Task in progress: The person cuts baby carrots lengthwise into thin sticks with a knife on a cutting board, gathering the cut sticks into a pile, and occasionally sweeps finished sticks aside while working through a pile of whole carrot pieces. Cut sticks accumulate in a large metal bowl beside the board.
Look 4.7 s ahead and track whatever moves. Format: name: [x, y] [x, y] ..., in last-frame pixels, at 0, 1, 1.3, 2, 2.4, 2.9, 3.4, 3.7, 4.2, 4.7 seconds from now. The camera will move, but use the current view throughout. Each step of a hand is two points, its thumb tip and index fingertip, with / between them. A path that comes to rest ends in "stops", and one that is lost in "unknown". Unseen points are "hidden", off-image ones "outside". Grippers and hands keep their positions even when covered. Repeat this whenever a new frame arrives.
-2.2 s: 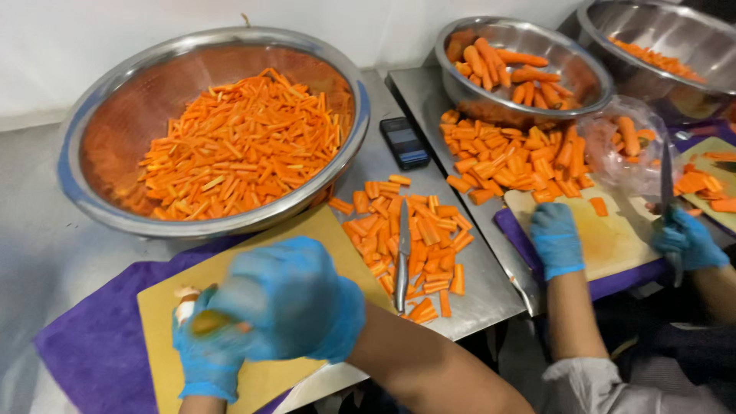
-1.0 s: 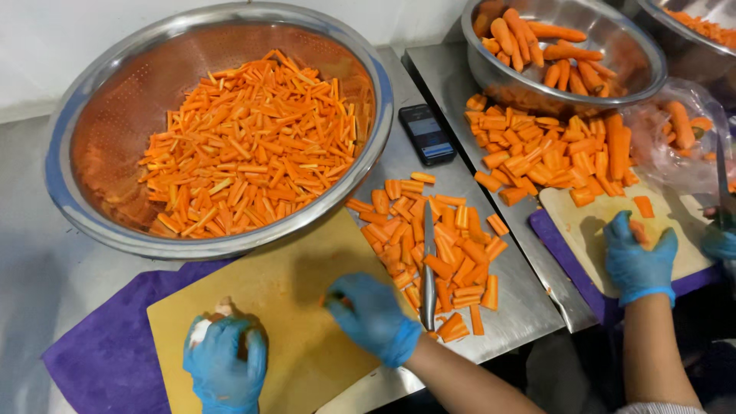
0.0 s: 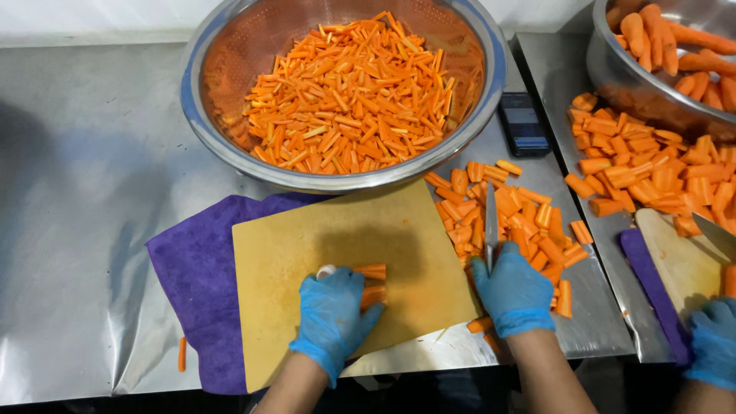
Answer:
kitchen knife: [491, 233] [409, 297] [409, 306] [408, 317] [408, 319] [398, 311] [398, 311] [395, 306] [395, 303] [387, 292]
carrot piece: [373, 297] [389, 295] [393, 299] [386, 300] [382, 296] [381, 300] [383, 301] [381, 297] [382, 301] [387, 297]
left hand: [379, 307]/[359, 291] [390, 303]/[384, 292] [390, 308]/[385, 296] [386, 307]/[381, 296] [383, 304]/[378, 293] [386, 308]/[379, 299] [383, 309]/[378, 297] [383, 306]/[378, 291] [386, 309]/[386, 295] [387, 304]/[382, 288]
right hand: [481, 262]/[504, 255] [413, 325]/[424, 320] [418, 340]/[428, 331] [421, 356]/[430, 343] [428, 350]/[427, 339] [406, 340]/[418, 332] [408, 344]/[421, 340] [409, 338]/[417, 333] [419, 340]/[424, 337] [399, 325]/[407, 317]

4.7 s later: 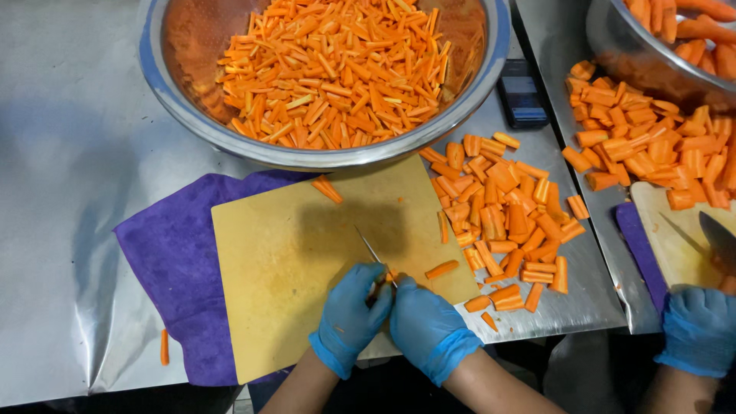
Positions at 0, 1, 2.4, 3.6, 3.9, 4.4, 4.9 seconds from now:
kitchen knife: [388, 271] [407, 237] [399, 232] [390, 285] [395, 289] [389, 267] [404, 281]
carrot piece: [389, 277] [323, 247] hidden [298, 250] stops
narrow carrot piece: [442, 269] [411, 229] hidden [374, 262] stops
left hand: [389, 284]/[383, 268] [323, 250]/[316, 231] [340, 248]/[332, 236] [368, 262]/[355, 250] [371, 263]/[359, 252] [378, 260]/[362, 247] [379, 260]/[364, 246]
right hand: [399, 303]/[406, 294] [414, 259]/[421, 231] [404, 264]/[402, 267] [402, 318]/[408, 302] [410, 327]/[415, 311] [408, 295]/[410, 290] [429, 311]/[435, 307]

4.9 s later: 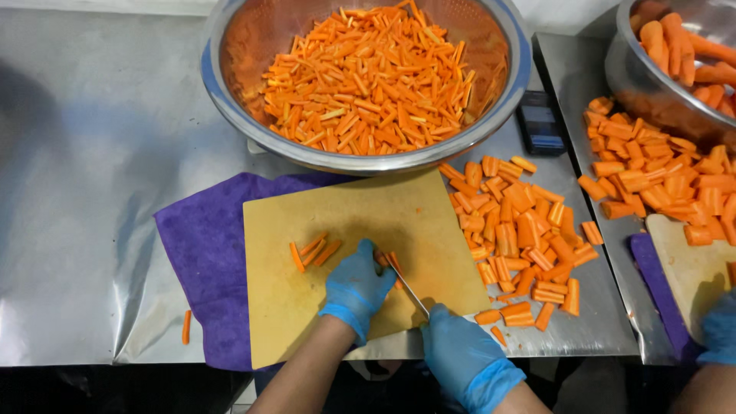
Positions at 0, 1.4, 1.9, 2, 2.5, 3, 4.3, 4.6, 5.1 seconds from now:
kitchen knife: [413, 296] [523, 285] [491, 224] [423, 271] [430, 319] [425, 333] [501, 219] [478, 220] [539, 200]
carrot piece: hidden hidden [480, 246] [422, 284] [412, 298] [413, 306] hidden hidden hidden
wide carrot piece: hidden hidden hidden hidden hidden hidden hidden [475, 242] [432, 268]
left hand: [390, 271]/[376, 256] [401, 279]/[405, 268] [389, 294]/[387, 285] [402, 300]/[394, 286] [410, 309]/[392, 270] [407, 314]/[396, 261] [376, 284]/[381, 281] [370, 282]/[372, 272] [396, 290]/[397, 271]
right hand: [437, 328]/[443, 325] [518, 301]/[528, 291] [474, 266]/[496, 252] [430, 294]/[450, 278] [448, 358]/[449, 332] [446, 372]/[448, 355] [494, 250]/[513, 239] [465, 257]/[484, 248] [527, 223]/[538, 222]

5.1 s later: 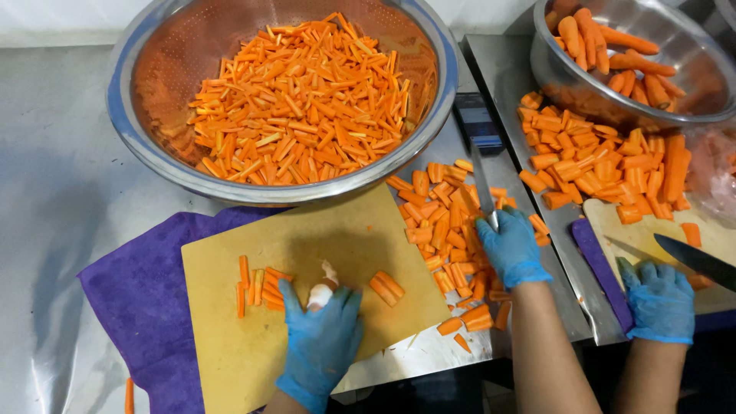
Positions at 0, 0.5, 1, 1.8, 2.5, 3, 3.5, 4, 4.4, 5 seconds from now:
kitchen knife: [485, 198] [393, 244] [438, 298] [408, 327] [396, 330] [390, 330] [382, 331] [418, 254] [353, 286] [375, 332]
wide carrot piece: [386, 287] [386, 287] [390, 284] [379, 311] [377, 311] [377, 310] [377, 308] hidden hidden hidden
carrot piece: hidden hidden hidden [401, 271] [401, 271] [401, 271] [401, 271] [401, 271] [383, 290] [354, 320]
bunch of carrot chunks: [466, 236] [448, 238] [450, 244] stops
left hand: [355, 313]/[352, 294] [377, 291]/[369, 268] [398, 302]/[380, 265] [385, 332]/[362, 271] [378, 337]/[354, 273] [375, 333]/[351, 272] [363, 332]/[343, 272] [383, 337]/[384, 322] [288, 301]/[287, 300] [354, 337]/[337, 277]
right hand: [477, 222]/[488, 219] [407, 267]/[406, 250] [450, 327]/[456, 304] [428, 364]/[430, 339] [417, 362]/[422, 351] [413, 361]/[412, 345] [408, 365]/[409, 351] [417, 299]/[431, 279] [371, 311]/[379, 296] [394, 369]/[399, 342]

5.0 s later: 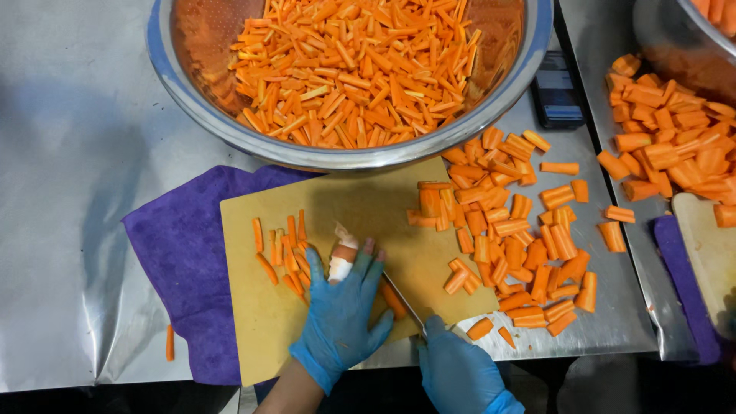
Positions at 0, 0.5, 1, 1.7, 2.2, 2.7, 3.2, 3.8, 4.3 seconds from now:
kitchen knife: [409, 308] [406, 308] [401, 311] [429, 273] [426, 292] [413, 317] [440, 289] [424, 272] [417, 300]
short carrot piece: [455, 281] [455, 281] [455, 281] [455, 281] [455, 281] [398, 301] hidden hidden hidden
carrot piece with pale core: [467, 274] [467, 274] [467, 274] [467, 274] [467, 274] [467, 274] [467, 274] [433, 299] [403, 306]
left hand: [391, 315]/[378, 251] [389, 317]/[373, 247] [389, 319]/[370, 250] [345, 278]/[348, 276] [383, 312]/[354, 246] [392, 312]/[386, 254] [397, 316]/[376, 251] [332, 266]/[335, 265] [396, 314]/[382, 253]
right hand: [426, 348]/[433, 321] [423, 348]/[429, 319] [418, 349]/[424, 326] [431, 293]/[447, 271] [433, 326]/[440, 311] [434, 346]/[436, 333] [448, 325]/[458, 302] [424, 298]/[442, 277] [427, 331]/[434, 318]

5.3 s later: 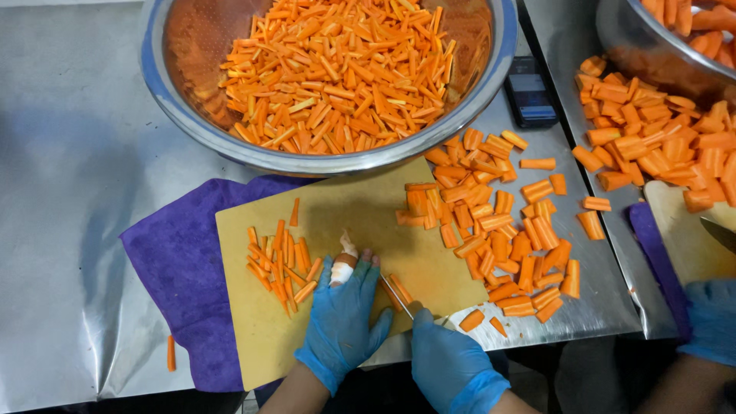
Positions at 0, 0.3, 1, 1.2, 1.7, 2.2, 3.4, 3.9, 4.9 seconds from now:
kitchen knife: [404, 306] [408, 308] [401, 268] [422, 283] [415, 300] [420, 304] [408, 310] [467, 264] [413, 307]
left hand: [389, 314]/[372, 256] [398, 332]/[395, 275] [380, 317]/[355, 253] [390, 305]/[358, 243] [389, 299]/[380, 250] [385, 294]/[382, 255] [387, 309]/[376, 254] [337, 271]/[340, 264] [389, 304]/[367, 248]
right hand: [423, 341]/[426, 322] [430, 331]/[432, 312] [400, 297]/[412, 289] [427, 314]/[429, 293] [437, 331]/[438, 317] [449, 334]/[450, 325] [427, 334]/[431, 313] [468, 287]/[485, 279] [428, 333]/[433, 321]

